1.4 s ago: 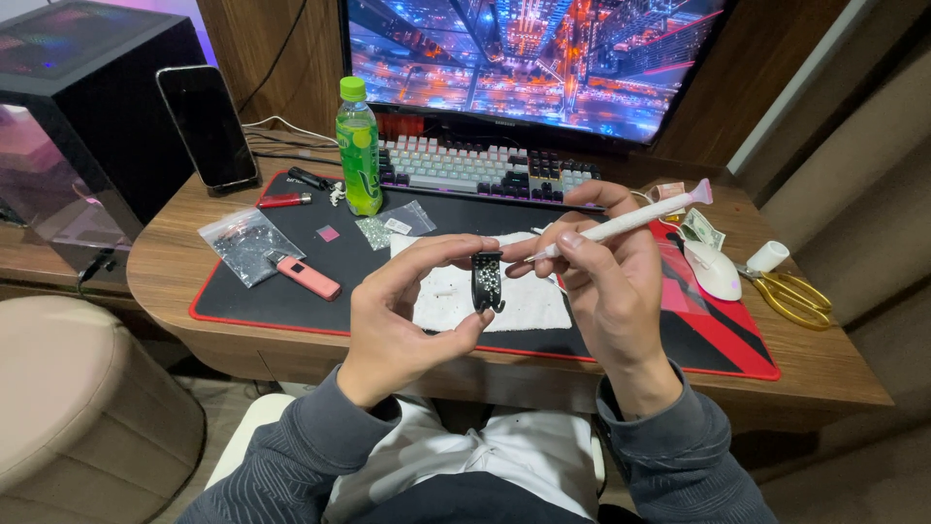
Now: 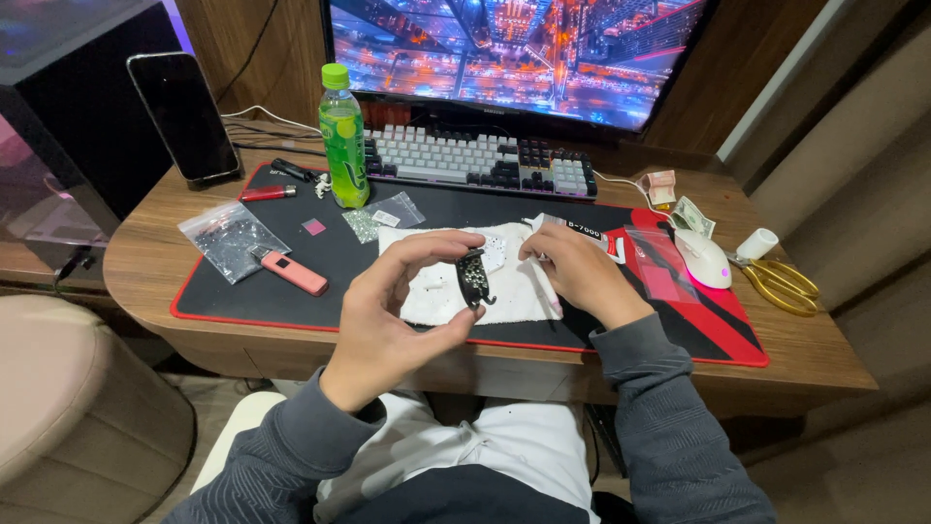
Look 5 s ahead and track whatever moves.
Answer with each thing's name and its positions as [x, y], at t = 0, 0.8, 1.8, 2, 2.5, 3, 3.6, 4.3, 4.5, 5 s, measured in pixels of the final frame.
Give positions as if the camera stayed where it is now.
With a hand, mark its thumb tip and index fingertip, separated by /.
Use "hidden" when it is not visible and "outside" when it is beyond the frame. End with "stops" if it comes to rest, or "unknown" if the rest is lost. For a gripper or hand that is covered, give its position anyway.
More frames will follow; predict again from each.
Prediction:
black rhinestone hair claw clip: [473, 279] [486, 292] [392, 250] [394, 258] [405, 256] stops
wooden cotton swab: hidden [560, 265] [560, 265] [560, 265] [560, 265] [554, 260] [557, 244] [549, 249] stops
left hand: [478, 305]/[462, 257] [502, 320]/[487, 258] [419, 253]/[399, 228] [423, 259]/[411, 234] [392, 240]/[409, 229] [388, 246]/[402, 229] [392, 246]/[406, 236] stops
right hand: [539, 263]/[527, 260] [569, 236]/[574, 202] [564, 252]/[552, 213] [566, 253]/[553, 222] [555, 249]/[556, 237] [561, 266]/[559, 265] [549, 248]/[550, 245] [539, 250]/[543, 249] stops

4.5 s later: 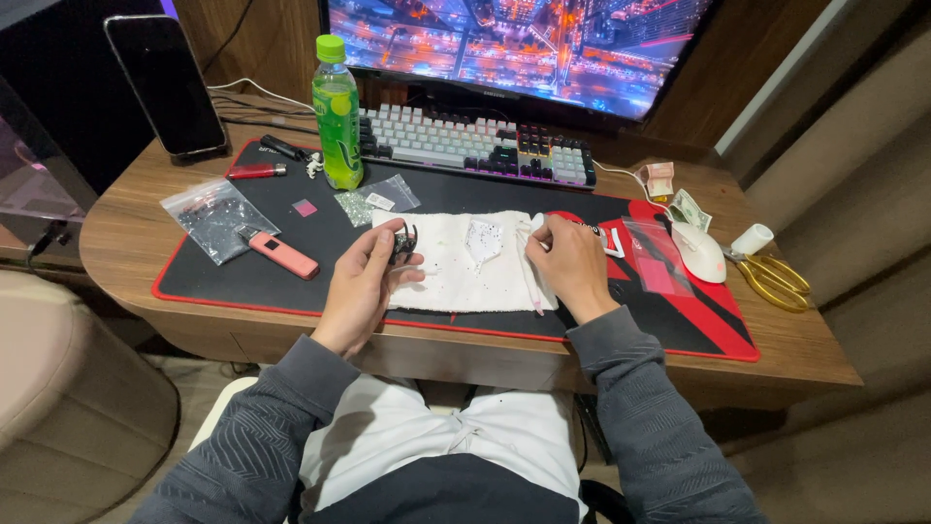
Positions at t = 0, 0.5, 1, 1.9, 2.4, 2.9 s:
black rhinestone hair claw clip: [402, 245] [401, 245] [402, 245] [405, 243] [493, 275] [519, 339]
wooden cotton swab: [543, 243] [541, 243] [540, 244] [559, 201] [574, 235] [623, 327]
left hand: [387, 233]/[401, 223] [388, 233]/[400, 224] [388, 232]/[400, 222] [392, 232]/[401, 217] [506, 318]/[492, 234] [532, 400]/[515, 279]
right hand: [532, 243]/[539, 242] [532, 244]/[538, 243] [532, 242]/[538, 241] [559, 207]/[564, 210] [590, 231]/[609, 232] [646, 325]/[655, 304]

